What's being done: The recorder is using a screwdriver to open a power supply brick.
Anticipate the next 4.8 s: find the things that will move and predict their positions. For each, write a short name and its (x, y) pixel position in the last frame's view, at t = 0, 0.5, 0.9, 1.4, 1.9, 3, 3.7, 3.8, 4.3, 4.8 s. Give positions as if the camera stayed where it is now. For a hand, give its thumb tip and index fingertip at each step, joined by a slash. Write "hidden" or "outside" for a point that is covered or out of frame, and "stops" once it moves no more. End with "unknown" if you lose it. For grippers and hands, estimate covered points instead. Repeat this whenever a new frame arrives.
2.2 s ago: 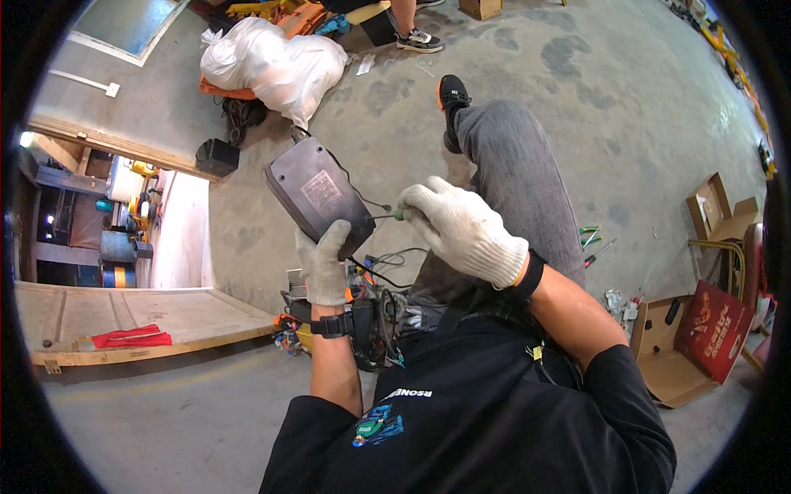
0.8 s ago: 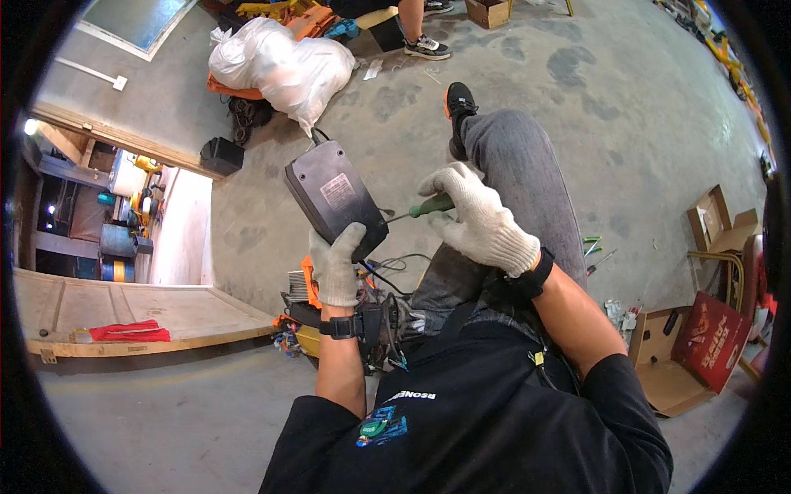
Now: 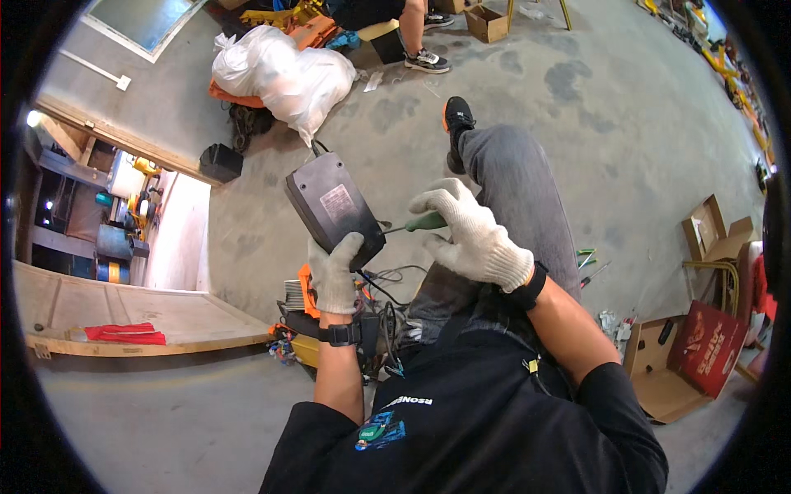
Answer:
green-handled screwdriver: (417, 224) (416, 228) (413, 227) (414, 226) (412, 225) (416, 224) (418, 190) (423, 182) (401, 211) (401, 222)
right hand: (433, 231)/(422, 208) (431, 228)/(427, 213) (430, 235)/(422, 218) (427, 233)/(419, 210) (421, 230)/(416, 209) (438, 225)/(427, 209) (448, 193)/(442, 183) (452, 175)/(439, 180) (420, 209)/(400, 215) (381, 233)/(407, 226)

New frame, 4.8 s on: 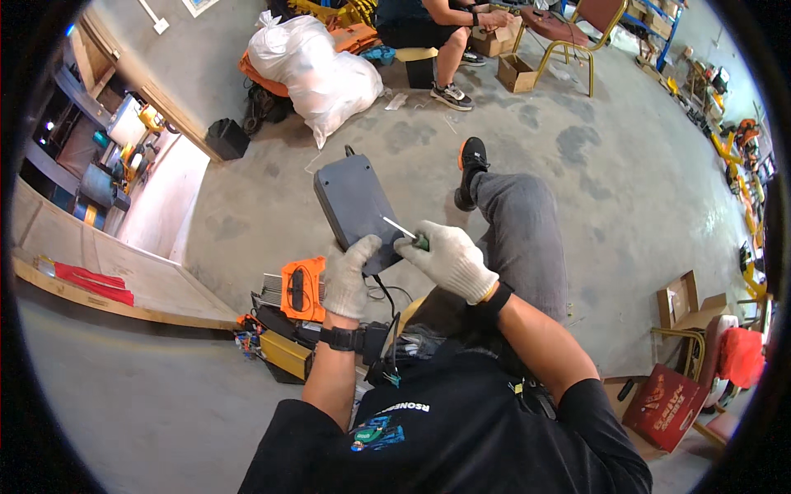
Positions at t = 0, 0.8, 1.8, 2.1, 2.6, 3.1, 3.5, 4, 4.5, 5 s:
green-handled screwdriver: (419, 241) (389, 234) (387, 229) (384, 230) (386, 231) (390, 227) (436, 199) (583, 305) (549, 332) hidden
left hand: (370, 237)/(373, 229) (368, 235)/(376, 229) (366, 233)/(370, 230) (372, 233)/(376, 232) (369, 233)/(373, 231) (367, 233)/(373, 231) (369, 232)/(376, 232) (367, 233)/(371, 237) (361, 232)/(365, 237) (363, 247)/(358, 236)
right hand: (400, 247)/(422, 246) (399, 252)/(402, 248) (391, 244)/(398, 243) (392, 246)/(397, 243) (396, 250)/(397, 246) (399, 248)/(393, 238) (437, 217)/(431, 205) (578, 293)/(576, 300) (538, 326)/(539, 330) (568, 321)/(563, 323)

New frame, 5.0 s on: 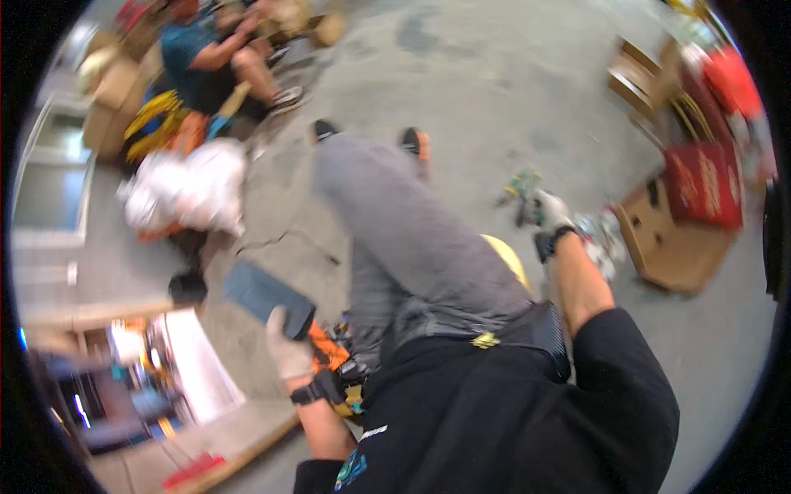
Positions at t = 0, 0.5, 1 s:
black power supply brick: (268, 299) (251, 297) (268, 288)
green and black screwdriver: (539, 207) (363, 170) (253, 248)
left hand: (284, 313)/(280, 305) (268, 316)/(268, 296) (277, 320)/(281, 288)
right hand: (534, 190)/(531, 196) (382, 125)/(366, 119) (253, 260)/(269, 246)

